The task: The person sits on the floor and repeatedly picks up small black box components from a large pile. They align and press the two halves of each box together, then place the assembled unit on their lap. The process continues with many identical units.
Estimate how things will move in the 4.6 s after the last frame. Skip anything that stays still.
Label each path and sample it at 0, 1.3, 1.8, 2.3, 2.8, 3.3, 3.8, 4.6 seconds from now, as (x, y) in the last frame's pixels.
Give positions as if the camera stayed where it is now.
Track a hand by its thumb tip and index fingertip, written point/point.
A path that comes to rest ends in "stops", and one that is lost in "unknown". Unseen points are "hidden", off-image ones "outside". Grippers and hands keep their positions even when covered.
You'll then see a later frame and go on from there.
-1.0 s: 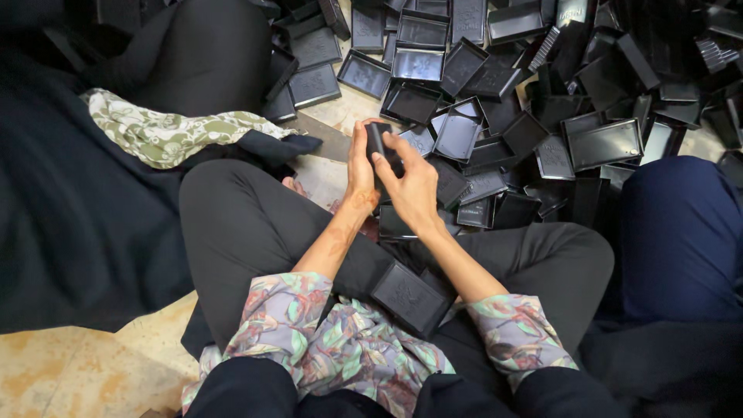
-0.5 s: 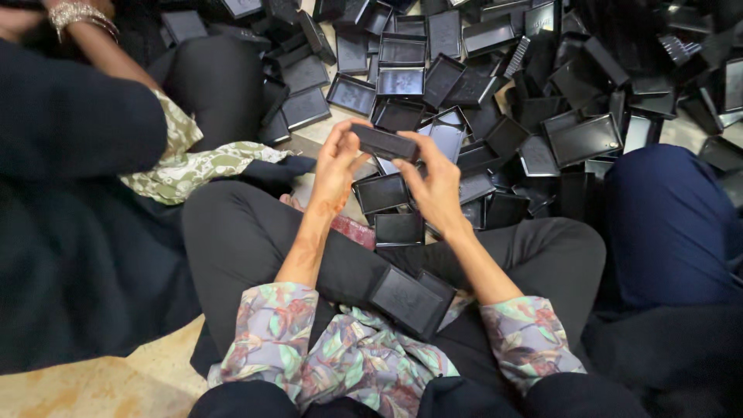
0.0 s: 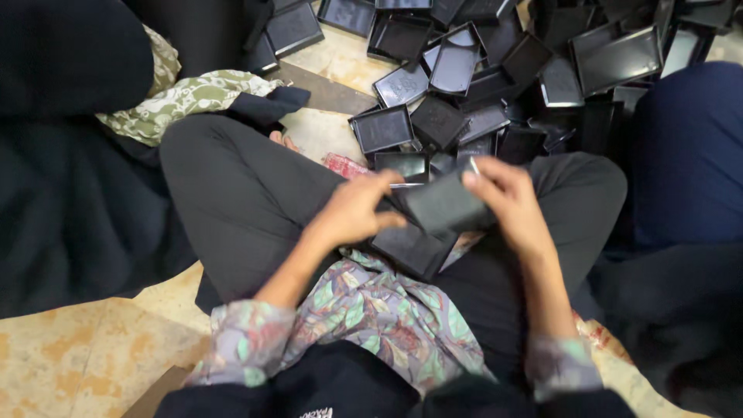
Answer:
black plastic box: (447, 202) (157, 197) hidden hidden hidden hidden hidden hidden
black plastic box: (411, 247) (167, 279) hidden hidden hidden hidden hidden hidden
ribbed black box half: hidden hidden hidden (324, 4) (338, 34) (348, 51) (365, 64) (384, 60)
black box half: hidden hidden hidden hidden hidden hidden outside (398, 56)
left hand: (402, 219)/(400, 185) (367, 96)/(390, 101) (328, 48)/(342, 52) (349, 4)/(353, 6) outside/(346, 2) outside/(362, 10) (377, 10)/(387, 25) outside/(416, 21)
right hand: (464, 178)/(461, 179) (224, 196)/(158, 171) (329, 192)/(317, 181) (416, 12)/outside (384, 10)/(381, 9) (435, 5)/outside outside (423, 51)/(425, 29)

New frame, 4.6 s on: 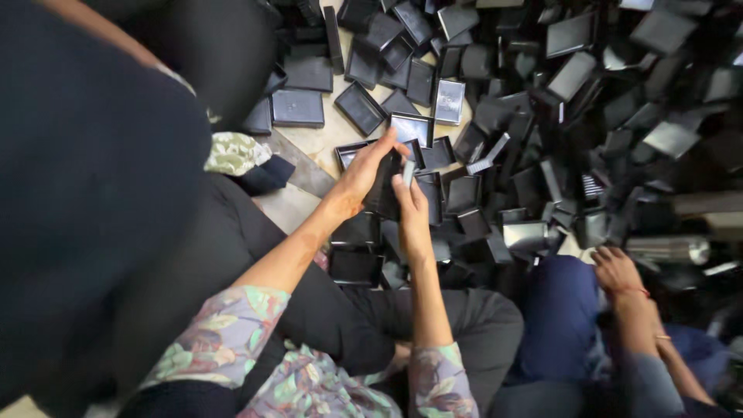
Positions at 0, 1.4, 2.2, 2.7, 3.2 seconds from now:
ribbed black box half: (384, 183) (419, 232) (379, 358) stops
black box half: (397, 186) (421, 234) (379, 358) stops
black box half: (470, 143) (470, 143) (476, 136) (377, 207) (388, 215)
left hand: (388, 130)/(403, 153) (416, 205)/(406, 204) (409, 213)/(405, 214) (370, 165)/(383, 168) (385, 177)/(398, 179)
right hand: (403, 177)/(404, 157) (451, 222)/(440, 206) (447, 143)/(469, 141) (426, 188)/(420, 185) (484, 116)/(495, 102)

